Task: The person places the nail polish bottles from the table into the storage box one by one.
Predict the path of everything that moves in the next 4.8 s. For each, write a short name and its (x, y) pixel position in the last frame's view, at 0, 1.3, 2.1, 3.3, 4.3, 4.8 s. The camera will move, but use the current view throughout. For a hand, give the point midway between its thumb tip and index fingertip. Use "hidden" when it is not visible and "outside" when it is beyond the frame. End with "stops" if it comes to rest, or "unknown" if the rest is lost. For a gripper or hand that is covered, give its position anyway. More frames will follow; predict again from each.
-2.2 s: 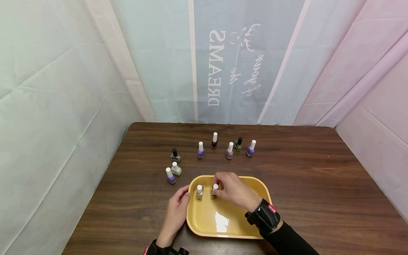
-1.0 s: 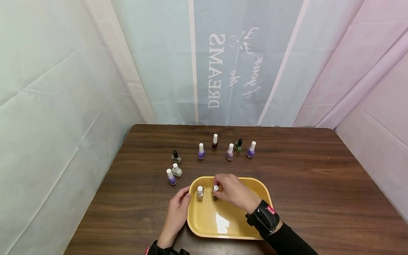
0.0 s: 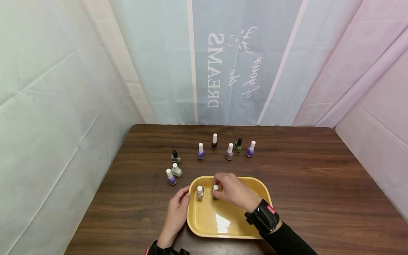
right hand: (215, 192) (245, 155) (263, 147) (255, 149) stops

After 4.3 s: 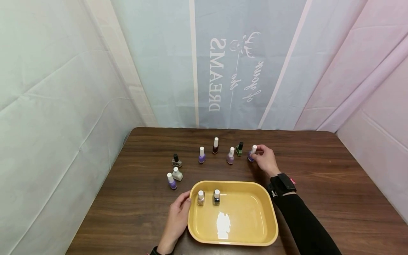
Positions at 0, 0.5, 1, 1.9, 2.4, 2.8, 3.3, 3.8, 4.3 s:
purple nail polish bottle with white cap: (252, 154) (253, 154) (253, 154) (253, 154) (252, 153) (253, 151) (255, 149) (254, 147) (251, 145)
right hand: (257, 152) (257, 152) (258, 152) (257, 152) (257, 152) (257, 150) (258, 148) (257, 145) (255, 144)

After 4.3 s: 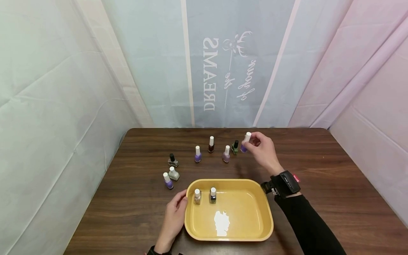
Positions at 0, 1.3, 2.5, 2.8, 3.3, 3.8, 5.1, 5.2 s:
purple nail polish bottle with white cap: (245, 143) (235, 153) (229, 165) (229, 168) (227, 173) (227, 176) (227, 185) (227, 185)
right hand: (249, 141) (239, 153) (233, 165) (232, 168) (231, 173) (230, 177) (230, 185) (230, 185)

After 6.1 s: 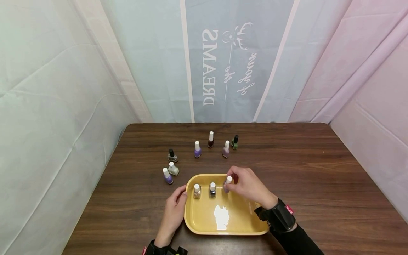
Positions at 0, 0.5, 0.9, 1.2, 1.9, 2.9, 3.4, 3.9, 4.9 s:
right hand: (229, 186) (229, 187) (229, 187) (229, 188) (228, 188) (229, 186) (228, 187) (228, 186) (231, 174)

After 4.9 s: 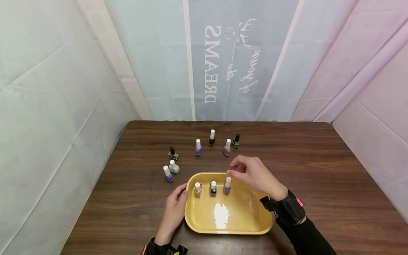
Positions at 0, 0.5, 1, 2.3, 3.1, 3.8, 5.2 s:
right hand: (233, 173) (239, 160) (244, 147) (232, 148) stops

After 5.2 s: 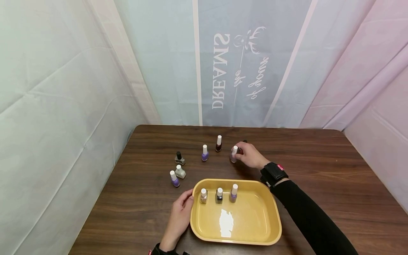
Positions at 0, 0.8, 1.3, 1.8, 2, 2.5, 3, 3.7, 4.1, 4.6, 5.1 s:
pale lilac nail polish bottle with white cap: (234, 154) (234, 154) (236, 154) (237, 153) (237, 153) (240, 154) (242, 156) (246, 161) (248, 165) (249, 171) (249, 174)
right hand: (237, 155) (237, 155) (238, 154) (239, 155) (239, 155) (241, 156) (244, 158) (248, 166) (250, 170) (251, 175) (251, 179)

